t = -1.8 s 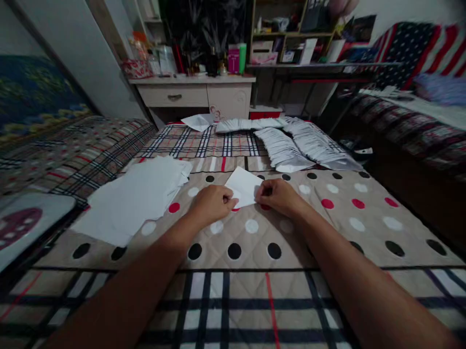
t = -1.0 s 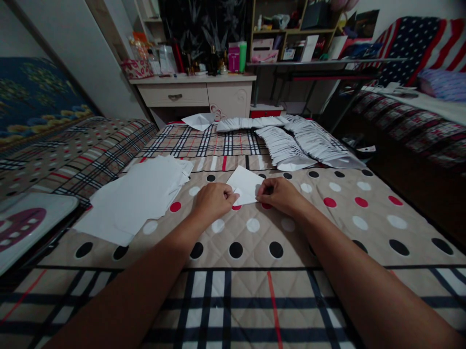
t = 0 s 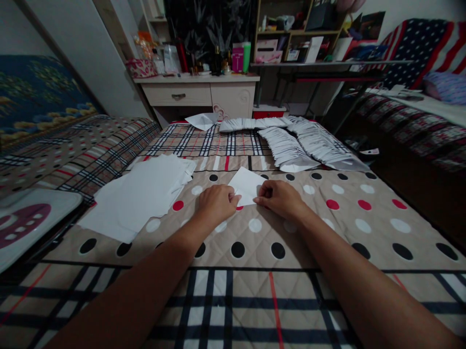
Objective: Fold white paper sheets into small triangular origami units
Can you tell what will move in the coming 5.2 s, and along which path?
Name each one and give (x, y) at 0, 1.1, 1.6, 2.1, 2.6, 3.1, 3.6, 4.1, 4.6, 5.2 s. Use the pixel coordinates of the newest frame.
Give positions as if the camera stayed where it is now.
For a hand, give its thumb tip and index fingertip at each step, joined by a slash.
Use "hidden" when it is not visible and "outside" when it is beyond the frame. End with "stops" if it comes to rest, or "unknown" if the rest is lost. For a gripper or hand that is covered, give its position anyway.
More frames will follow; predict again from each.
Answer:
left hand: (239, 197)/(232, 203) (225, 190)/(223, 189) (250, 202)/(247, 196) (242, 202)/(253, 201) (227, 194)/(235, 194) (245, 201)/(240, 192) (239, 198)/(241, 194) (237, 197)/(244, 195) (239, 197)/(236, 200) (238, 194)/(237, 196)
right hand: (257, 199)/(261, 199) (262, 200)/(261, 199) (261, 200)/(261, 198) (260, 199)/(261, 197) (274, 197)/(257, 186) (267, 192)/(257, 182) (265, 188)/(255, 185) (254, 195)/(246, 192) (255, 186)/(256, 188) (246, 180)/(249, 181)

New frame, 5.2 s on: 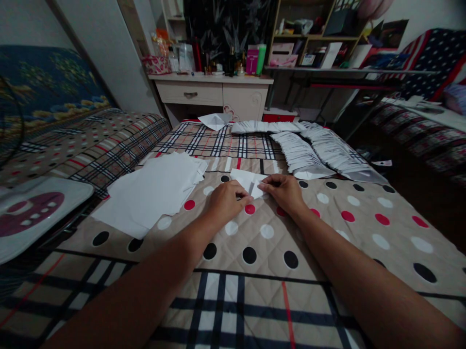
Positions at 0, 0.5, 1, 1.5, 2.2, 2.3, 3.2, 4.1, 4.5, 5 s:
left hand: (251, 198)/(249, 199) (250, 200)/(248, 202) (252, 198)/(253, 196) (251, 197)/(253, 197) (252, 197)/(253, 187) (253, 197)/(254, 188) (247, 195)/(247, 198) (254, 193)/(251, 183) (255, 182)/(246, 179) (256, 197)/(246, 179)
right hand: (259, 185)/(262, 185) (257, 186)/(260, 185) (257, 186)/(260, 185) (258, 185)/(260, 184) (259, 184)/(261, 184) (259, 184)/(261, 184) (230, 220)/(248, 184) (242, 217)/(265, 189) unknown

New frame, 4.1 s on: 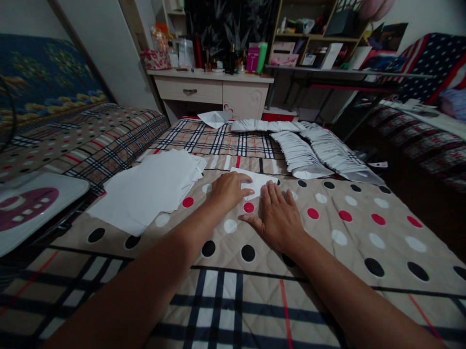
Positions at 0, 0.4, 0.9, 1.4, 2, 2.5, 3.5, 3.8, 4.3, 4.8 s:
left hand: (252, 192)/(250, 182) (254, 180)/(244, 178) (255, 196)/(245, 178) (257, 184)/(244, 177) (230, 158)/(230, 158) (249, 186)/(246, 170) (250, 184)/(249, 172) (251, 185)/(248, 172) (251, 185)/(246, 179) (253, 185)/(251, 178)

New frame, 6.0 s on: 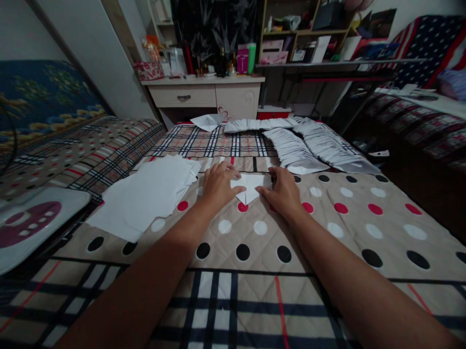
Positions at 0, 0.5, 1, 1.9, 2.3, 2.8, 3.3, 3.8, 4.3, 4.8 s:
folded white paper sheet: (249, 186) (247, 180) (246, 175) (251, 191) (250, 188) (245, 179) (249, 170) (248, 185) (248, 185) (248, 181)
left hand: (244, 188)/(240, 178) (241, 178)/(230, 160) (255, 177)/(246, 165) (251, 175)/(244, 177) (250, 172)/(244, 175) (232, 157)/(231, 171) (232, 168)/(228, 164) (222, 183)/(231, 184) (232, 192)/(240, 192) (240, 185)/(241, 190)
right hand: (259, 187)/(268, 171) (259, 185)/(262, 180) (257, 182)/(259, 185) (254, 193)/(251, 197) (251, 196)/(252, 195) (261, 181)/(263, 186) (271, 179)/(269, 177) (277, 186)/(269, 189) (272, 195)/(259, 193) (265, 184)/(264, 188)

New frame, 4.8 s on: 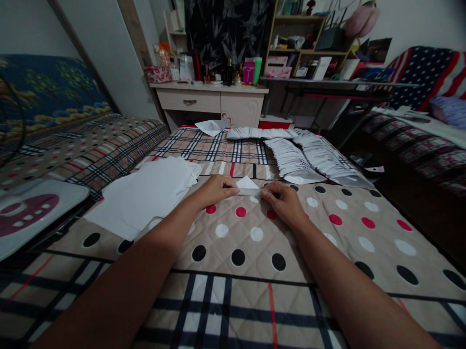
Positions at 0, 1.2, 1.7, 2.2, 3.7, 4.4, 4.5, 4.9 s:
folded white paper sheet: (248, 187) (247, 189) (247, 189) (247, 189) (244, 188) (249, 170) (246, 167) (256, 172)
left hand: (239, 191)/(240, 195) (234, 186)/(231, 187) (234, 186)/(231, 185) (235, 188)/(231, 185) (227, 185)/(224, 182) (249, 176)/(243, 180) (249, 173)/(243, 178) (258, 179)/(252, 188)
right hand: (264, 192)/(262, 195) (263, 192)/(269, 199) (263, 194)/(270, 199) (263, 195)/(269, 198) (260, 196)/(265, 196) (263, 180)/(267, 183) (261, 180)/(263, 180) (260, 179)/(258, 188)

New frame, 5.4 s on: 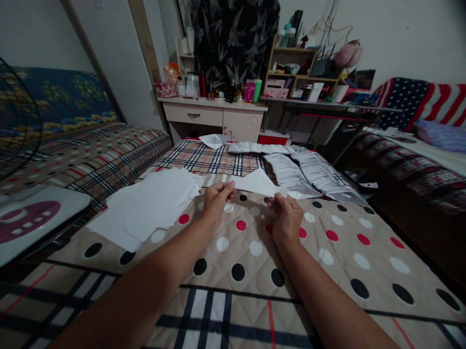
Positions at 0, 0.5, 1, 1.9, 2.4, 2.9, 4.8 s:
folded white paper sheet: (258, 183) (237, 185) (250, 184) (248, 194) (233, 199) (238, 211) (263, 209)
left hand: (237, 182)/(235, 191) (259, 194)/(253, 200) (217, 173)/(216, 189) (236, 183)/(234, 190) (233, 180)/(230, 185) (242, 183)/(240, 189) (261, 210)/(260, 209)
right hand: (278, 193)/(274, 199) (256, 197)/(252, 209) (272, 196)/(267, 203) (274, 191)/(275, 188) (239, 215)/(246, 227) (244, 206)/(243, 220) (261, 207)/(261, 199)

